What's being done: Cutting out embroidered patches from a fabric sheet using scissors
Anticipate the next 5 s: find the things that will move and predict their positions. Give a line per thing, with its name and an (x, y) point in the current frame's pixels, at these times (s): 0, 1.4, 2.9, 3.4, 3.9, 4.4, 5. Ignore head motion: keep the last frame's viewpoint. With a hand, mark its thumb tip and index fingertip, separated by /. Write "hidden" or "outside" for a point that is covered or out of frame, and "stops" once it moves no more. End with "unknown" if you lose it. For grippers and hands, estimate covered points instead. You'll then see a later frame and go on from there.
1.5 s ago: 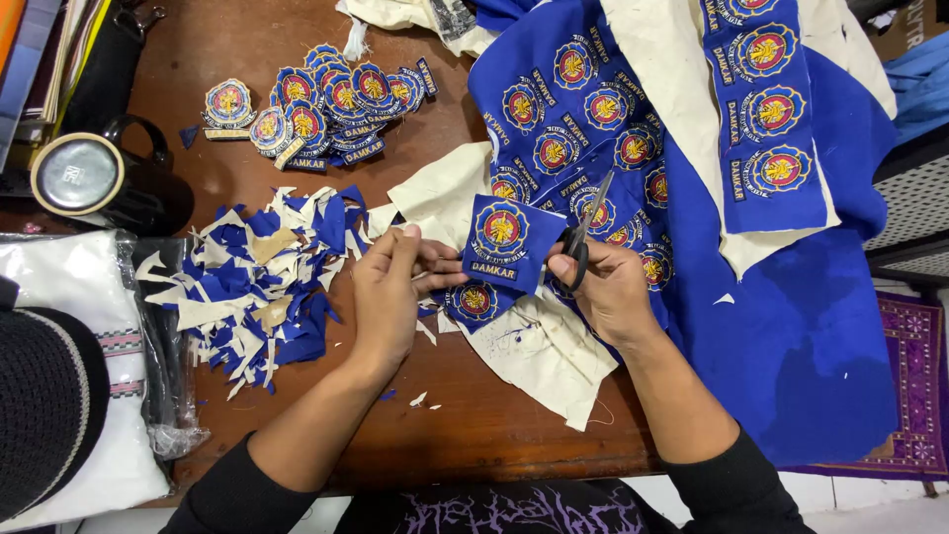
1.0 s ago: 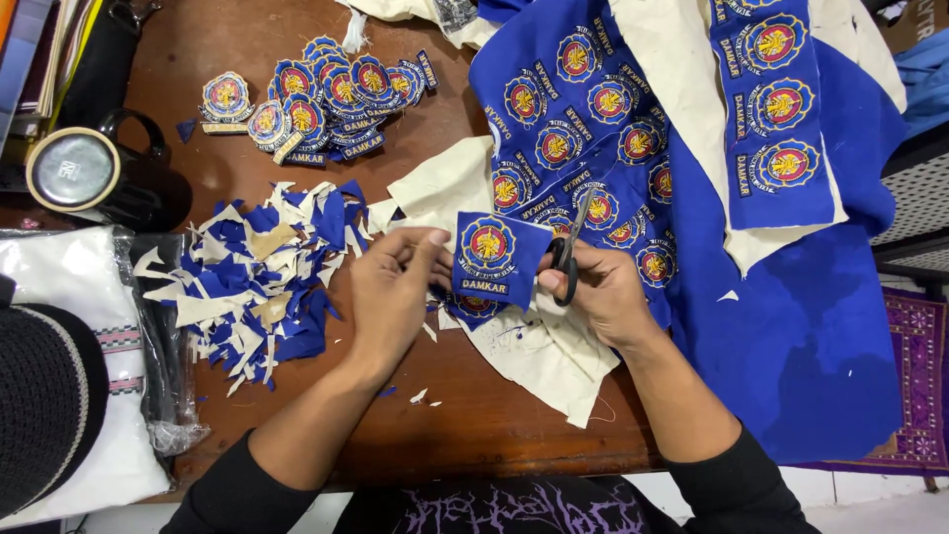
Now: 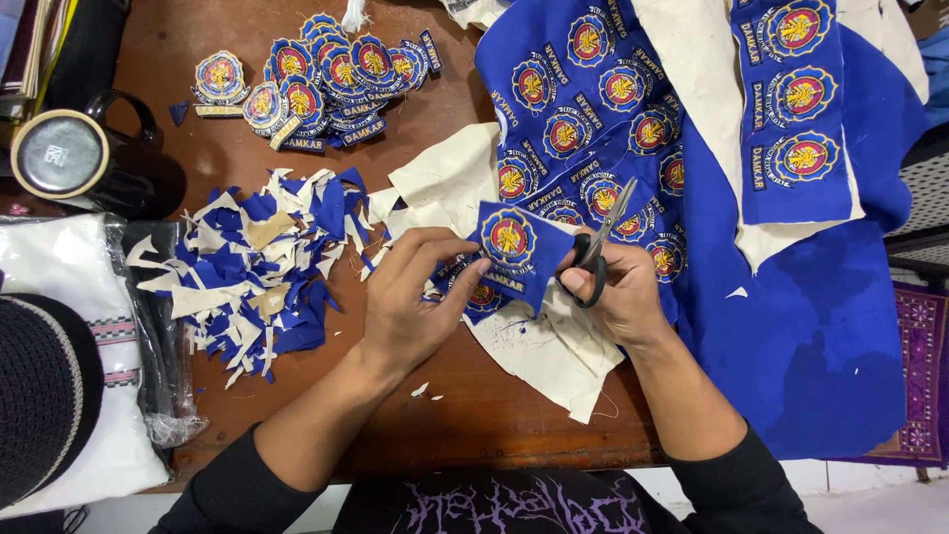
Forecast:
black-handled scissors: (596, 249) (525, 281) (535, 282) (530, 289) (530, 288) (544, 263) (553, 238)
left hand: (484, 260)/(477, 248) (462, 259)/(461, 259) (473, 251)/(472, 249) (479, 256)/(480, 257) (480, 258)/(479, 258) (428, 224)/(425, 221) (476, 249)/(484, 242)
right hand: (563, 273)/(564, 264) (525, 302)/(564, 295) (541, 309)/(581, 304) (533, 316)/(572, 309) (537, 312)/(570, 308) (545, 287)/(574, 290) (548, 261)/(579, 270)

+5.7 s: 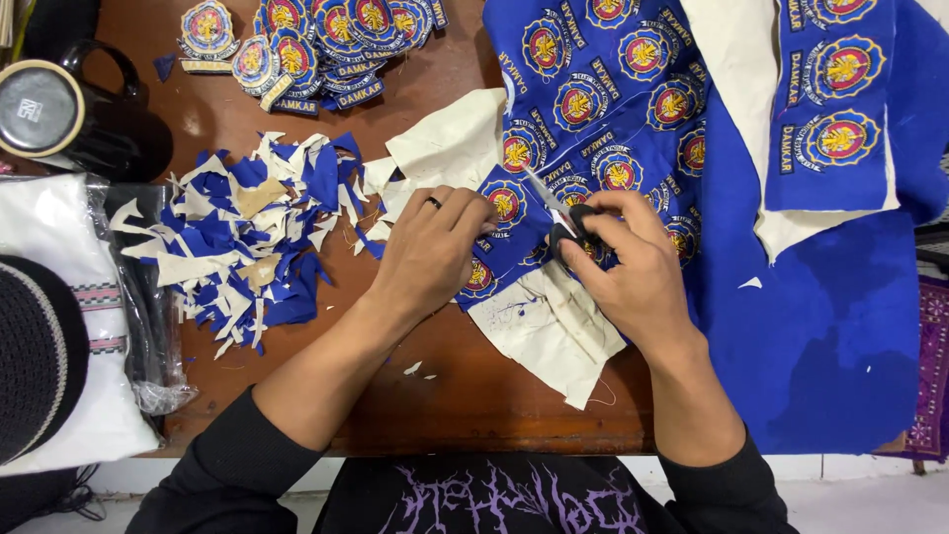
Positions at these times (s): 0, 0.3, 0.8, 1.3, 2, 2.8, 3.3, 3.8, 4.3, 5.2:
black-handled scissors: (560, 217) (562, 219) (580, 227) (569, 258) (554, 262) (564, 248) (562, 237) (563, 230) (573, 222) (541, 248)
blue fabric square with one DAMKAR patch: (506, 212) (507, 213) (509, 212) (505, 214) (502, 216) (498, 220) (498, 220) (501, 218) (470, 178) (461, 218)
left hand: (485, 214)/(491, 221) (480, 218)/(490, 222) (502, 232)/(501, 235) (494, 226)/(494, 224) (492, 229)/(490, 225) (422, 184)/(415, 188) (429, 203)/(447, 196) (500, 251)/(473, 186) (453, 210)/(427, 180) (471, 224)/(471, 206)
right hand: (565, 238)/(585, 232) (573, 239)/(587, 220) (600, 244)/(605, 219) (588, 286)/(596, 258) (568, 293)/(585, 268) (574, 278)/(595, 258) (564, 256)/(588, 241) (568, 248)/(589, 233) (571, 237)/(576, 223) (537, 272)/(574, 275)

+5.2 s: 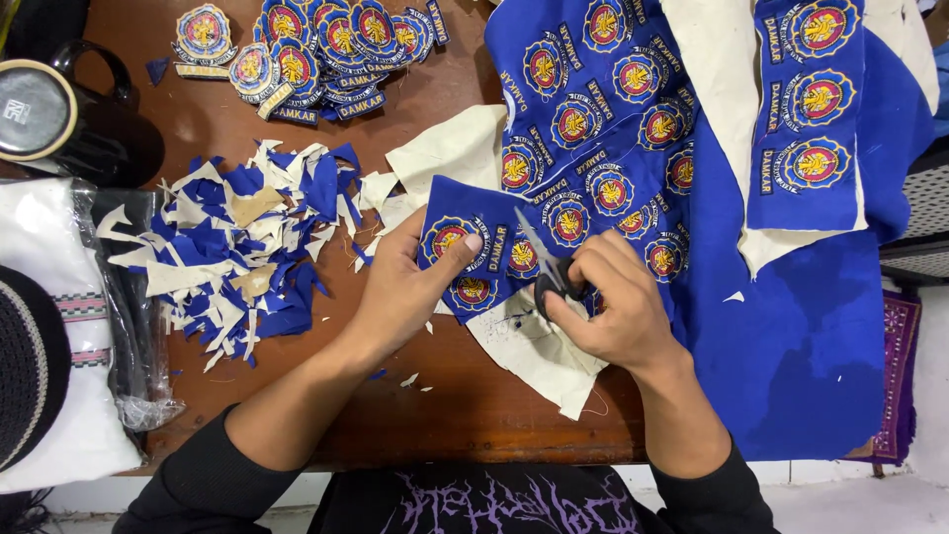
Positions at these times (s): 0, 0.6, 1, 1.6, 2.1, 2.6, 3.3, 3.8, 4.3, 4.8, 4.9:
black-handled scissors: (544, 263) (534, 280) (531, 281) (532, 283) (530, 280) (531, 281) (564, 263) (541, 273) (534, 274) (527, 267) (527, 267)
blue fabric square with one DAMKAR patch: (467, 233) (469, 245) (463, 253) (452, 261) (457, 266) (457, 266) (468, 259) (462, 244) (461, 245) stops
left hand: (477, 239)/(476, 221) (477, 254)/(465, 211) (484, 265)/(488, 238) (478, 266)/(475, 249) (483, 265)/(483, 252) (484, 267)/(482, 255) (485, 259)/(478, 231) (475, 244)/(468, 222) (478, 246)/(468, 222) stops
right hand: (540, 286)/(575, 289) (529, 300)/(570, 297) (532, 307)/(571, 301) (532, 305)/(567, 289) (530, 306)/(566, 287) (533, 303)/(568, 291) (559, 289)/(592, 290) (538, 296)/(588, 294) (529, 293)/(580, 294) (526, 282)/(575, 290) (525, 282)/(574, 287)

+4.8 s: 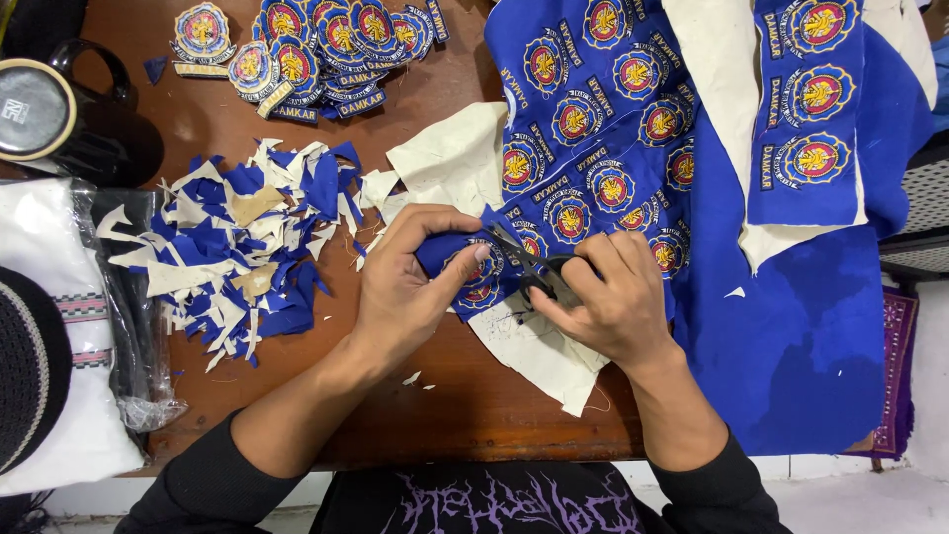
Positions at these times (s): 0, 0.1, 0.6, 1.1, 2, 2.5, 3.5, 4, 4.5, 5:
black-handled scissors: (529, 264) (529, 264) (527, 265) (525, 263) (521, 262) (537, 255) (530, 256) (549, 280) (544, 285) (543, 288)
left hand: (483, 246)/(473, 220) (485, 248)/(472, 220) (475, 238)/(454, 204) (479, 244)/(464, 217) (478, 244)/(462, 226) (476, 245)/(459, 225) (484, 251)/(485, 253) stops
right hand: (529, 279)/(578, 286) (528, 279)/(576, 284) (524, 281)/(574, 286) (518, 277)/(565, 282) (513, 277)/(562, 284) (526, 281)/(565, 283) (532, 274)/(550, 265) (568, 314)/(597, 297) (553, 314)/(584, 302) (547, 320)/(585, 305)

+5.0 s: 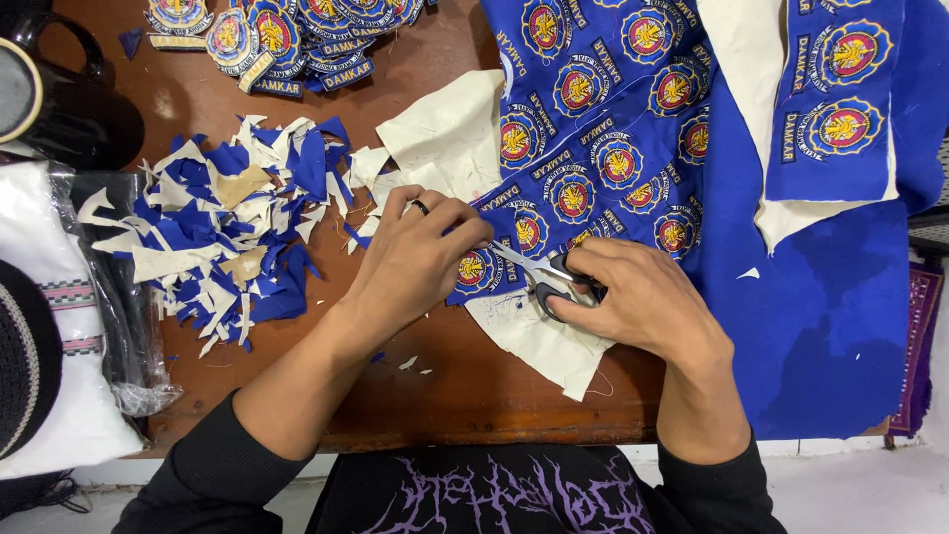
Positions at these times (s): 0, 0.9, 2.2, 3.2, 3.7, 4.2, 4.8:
black-handled scissors: (541, 271) (540, 274) (624, 216) (572, 257) (575, 250) (595, 259) (571, 288)
blue fabric square with one DAMKAR patch: hidden hidden (461, 244) (454, 254) (476, 273) (494, 278) (490, 300)
left hand: (480, 238)/(484, 236) (462, 231)/(477, 234) (480, 250)/(460, 240) (447, 253)/(442, 205) (477, 280)/(470, 234) (497, 283)/(484, 230) (501, 317)/(491, 262)
right hand: (546, 305)/(586, 289) (546, 299)/(582, 297) (580, 211)/(590, 197) (539, 286)/(556, 226) (557, 267)/(552, 241) (566, 287)/(560, 249) (546, 306)/(547, 271)

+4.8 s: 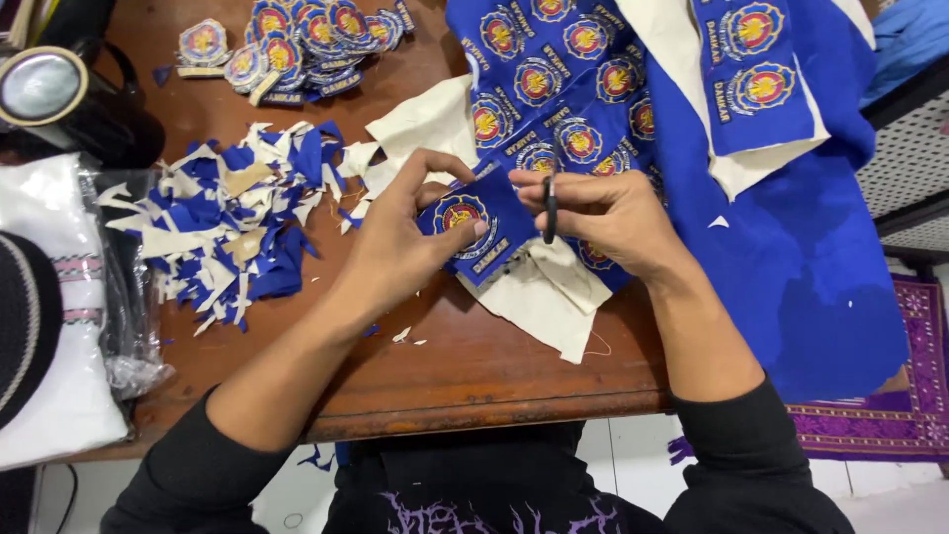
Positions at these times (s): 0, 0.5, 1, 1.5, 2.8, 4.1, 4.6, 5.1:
black-handled scissors: (550, 205) (539, 194) (528, 179) (493, 251) (486, 256) stops
blue fabric square with one DAMKAR patch: (474, 223) (488, 192) (424, 178) (420, 167) (431, 176) (426, 174) (422, 176) (420, 181)
left hand: (486, 233)/(471, 179) (469, 218)/(466, 207) (447, 208)/(443, 219) (442, 201)/(436, 220) (451, 212)/(448, 230) (448, 209)/(448, 224) stops
right hand: (528, 225)/(526, 192) (512, 206)/(521, 202) (510, 201)/(500, 209) (484, 266)/(480, 279) (482, 280)/(474, 289) stops

